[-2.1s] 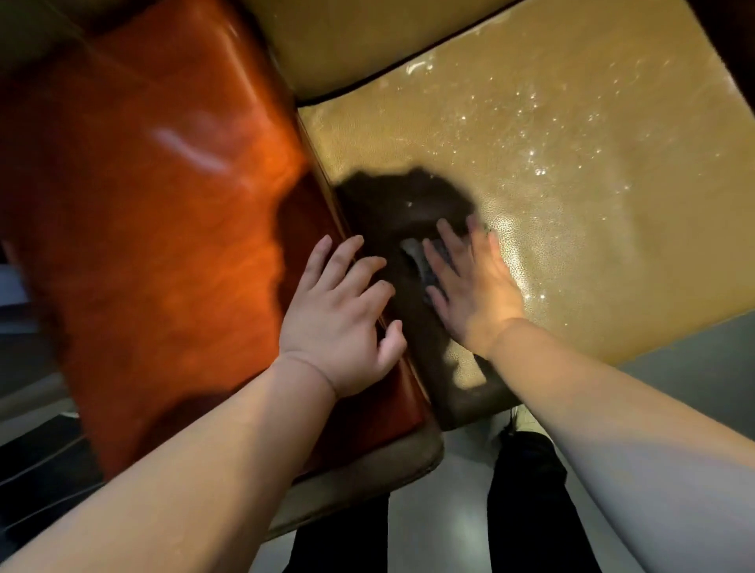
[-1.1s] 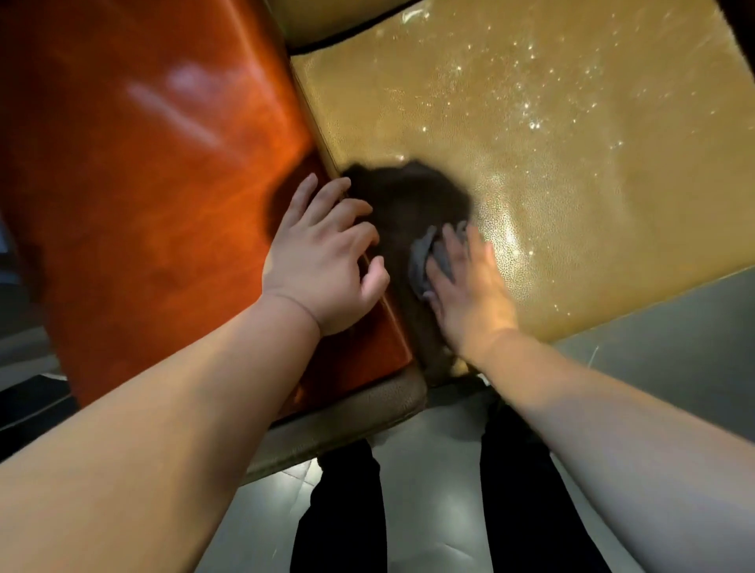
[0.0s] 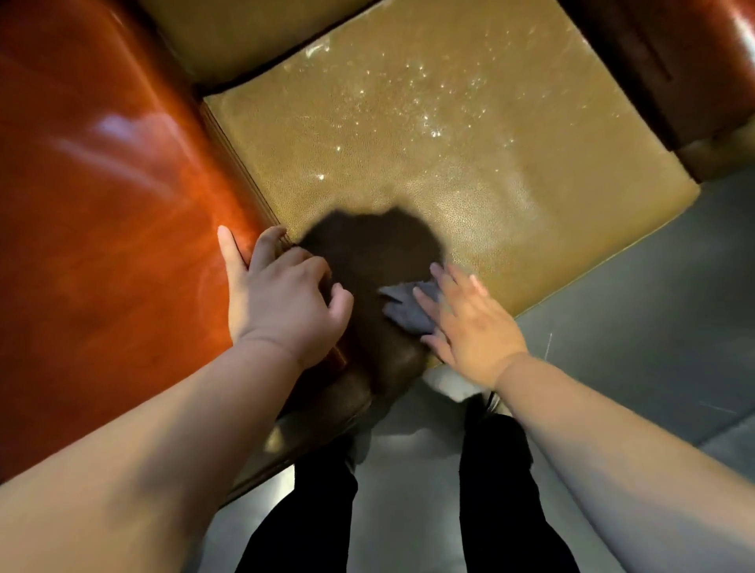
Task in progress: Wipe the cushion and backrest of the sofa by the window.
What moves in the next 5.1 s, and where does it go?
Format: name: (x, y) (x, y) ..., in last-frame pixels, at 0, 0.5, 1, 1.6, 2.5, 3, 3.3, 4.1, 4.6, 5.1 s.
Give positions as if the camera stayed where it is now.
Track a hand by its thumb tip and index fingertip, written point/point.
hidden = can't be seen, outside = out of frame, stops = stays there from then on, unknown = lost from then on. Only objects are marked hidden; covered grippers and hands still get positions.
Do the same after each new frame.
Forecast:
gray cleaning cloth: (415, 305) (433, 267) (423, 229) (532, 174) (526, 201) (590, 168) (558, 145) (568, 98) (487, 115) (419, 147)
left hand: (341, 279)/(325, 291) (335, 277)/(317, 289) (326, 270)/(316, 287) (330, 280)/(313, 286) (516, 218)/(484, 173) (498, 229)/(474, 177) (506, 221)/(480, 171) (426, 195)/(388, 156) (435, 199)/(387, 160) (432, 195)/(384, 162)
right hand: (426, 331)/(423, 284) (444, 293)/(438, 252) (432, 253)/(418, 220) (522, 190)/(538, 148) (530, 234)/(517, 197) (589, 183)/(585, 153) (552, 169)/(556, 130) (549, 126)/(565, 86) (472, 145)/(476, 102) (428, 175)/(414, 139)

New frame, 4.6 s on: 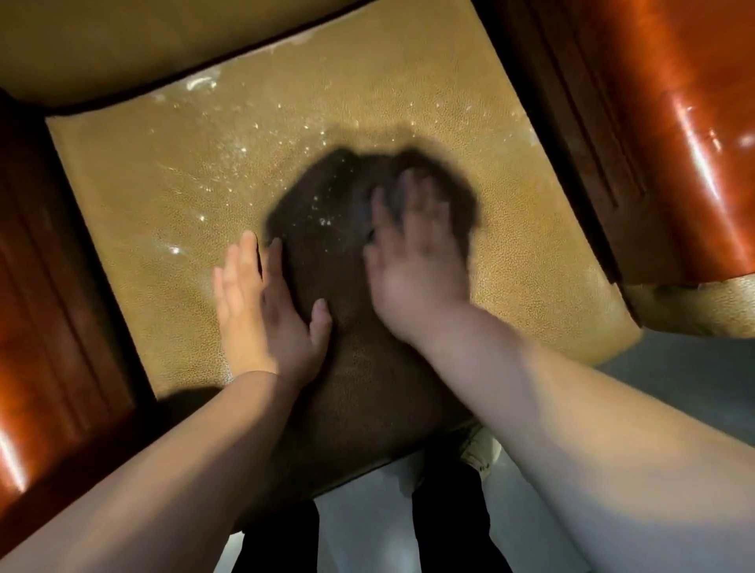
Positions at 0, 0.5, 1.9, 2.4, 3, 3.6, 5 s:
gray cleaning cloth: (395, 207) (303, 234) (243, 238) (200, 223) (156, 209) (142, 278) (137, 172)
left hand: (322, 297)/(270, 239) (315, 296)/(261, 243) (220, 340)/(159, 315) (237, 363)/(161, 342) (212, 331)/(135, 310) (215, 329)/(146, 311) (152, 217)/(94, 197)
right hand: (371, 242)/(385, 188) (309, 273)/(299, 223) (253, 261)/(236, 215) (214, 247)/(188, 209) (160, 240)/(143, 201) (175, 294)/(143, 281) (165, 193)/(141, 170)

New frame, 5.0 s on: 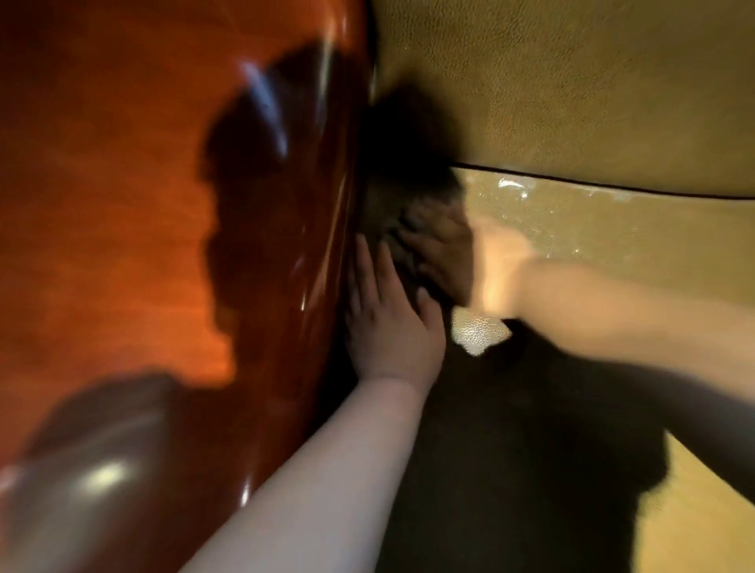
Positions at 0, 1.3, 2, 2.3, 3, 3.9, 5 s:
gray cleaning cloth: (415, 230) (550, 207) (586, 213) (550, 203) (637, 209) (734, 231) outside
left hand: (421, 290)/(378, 239) (429, 261)/(397, 210) (433, 254)/(412, 204) (511, 219)/(495, 178) (499, 227)/(491, 174) (499, 231)/(492, 174) (587, 233)/(586, 182)
right hand: (428, 262)/(417, 228) (528, 236)/(546, 191) (585, 238)/(593, 199) (536, 233)/(551, 189) (630, 230)/(637, 197) (671, 232)/(689, 204) (687, 242)/(699, 213)

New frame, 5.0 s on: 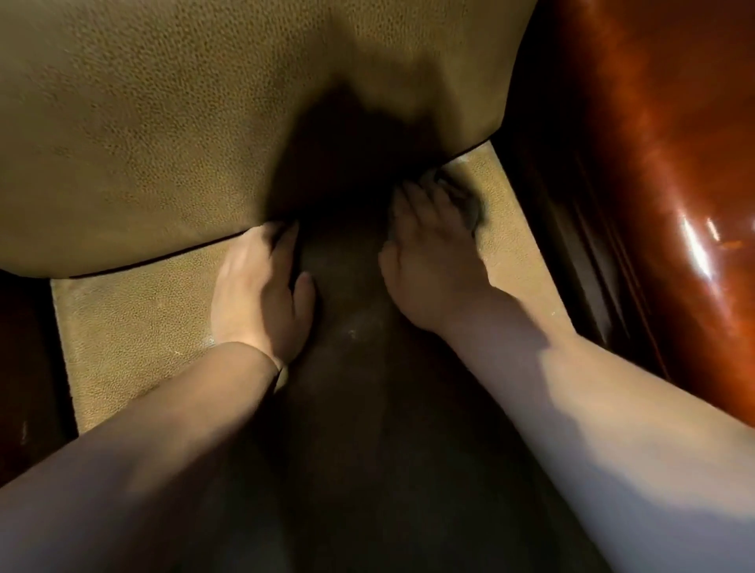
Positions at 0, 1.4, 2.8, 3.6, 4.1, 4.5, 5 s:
gray cleaning cloth: (451, 201) (431, 271) (573, 419) (592, 487) (333, 511) (277, 442) (173, 444)
left hand: (303, 272)/(287, 219) (263, 334)/(254, 280) (421, 373)/(387, 305) (416, 444)/(420, 370) (302, 524)/(318, 464) (7, 559)/(40, 467) outside/(19, 486)
right hand: (392, 239)/(405, 199) (403, 320)/(413, 258) (550, 440)/(588, 396) (551, 522)/(588, 461) (364, 492)/(362, 426) (237, 507)/(270, 415) (155, 453)/(185, 430)

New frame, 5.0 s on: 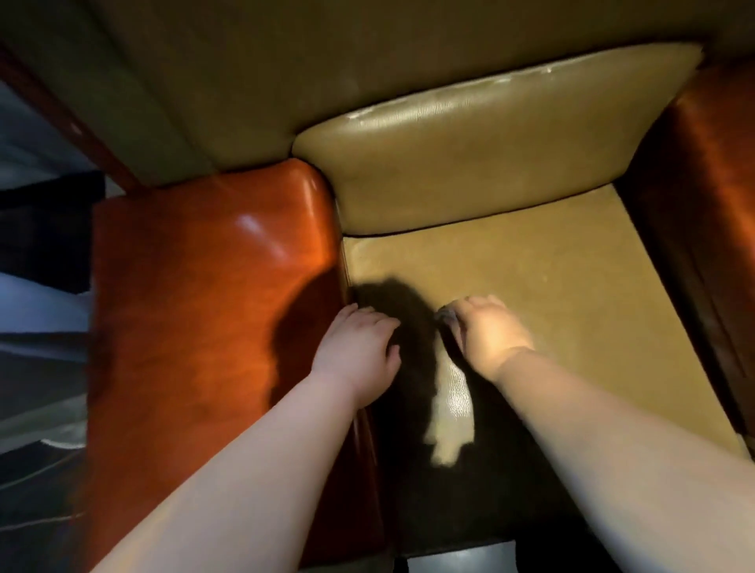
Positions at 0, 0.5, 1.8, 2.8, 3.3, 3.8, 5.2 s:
gray cleaning cloth: (449, 317) (427, 187) hidden outside outside outside outside
left hand: (399, 340)/(397, 314) (15, 193)/(66, 163) unknown
right hand: (449, 315)/(448, 315) (405, 179)/(423, 207) unknown

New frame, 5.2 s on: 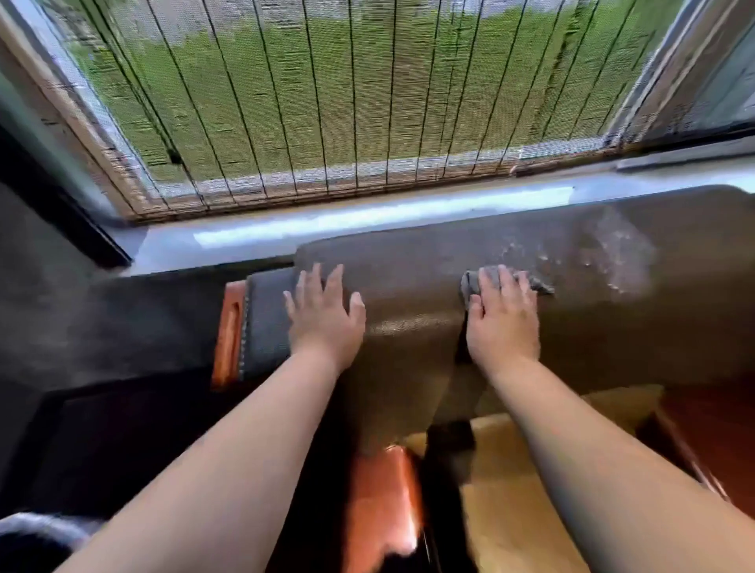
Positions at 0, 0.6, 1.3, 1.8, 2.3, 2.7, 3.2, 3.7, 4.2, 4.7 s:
gray cleaning cloth: (493, 285) (461, 288) (532, 225) (500, 216) (544, 228) (584, 248) (573, 284) (595, 269) (587, 249) (569, 235)
left hand: (352, 292)/(336, 267) (421, 298)/(403, 266) (418, 300)/(390, 261) (418, 301)/(390, 261) (417, 300)/(391, 260) (416, 299)/(394, 261) (552, 259)/(521, 225) (552, 279)/(527, 242) stops
right hand: (473, 294)/(481, 267) (459, 319)/(446, 293) (523, 223)/(517, 212) (495, 216)/(489, 208) (538, 230)/(532, 216) (576, 257)/(572, 231) (572, 304)/(557, 270) (597, 279)/(586, 263) (594, 252)/(576, 237) (571, 237)/(551, 222)

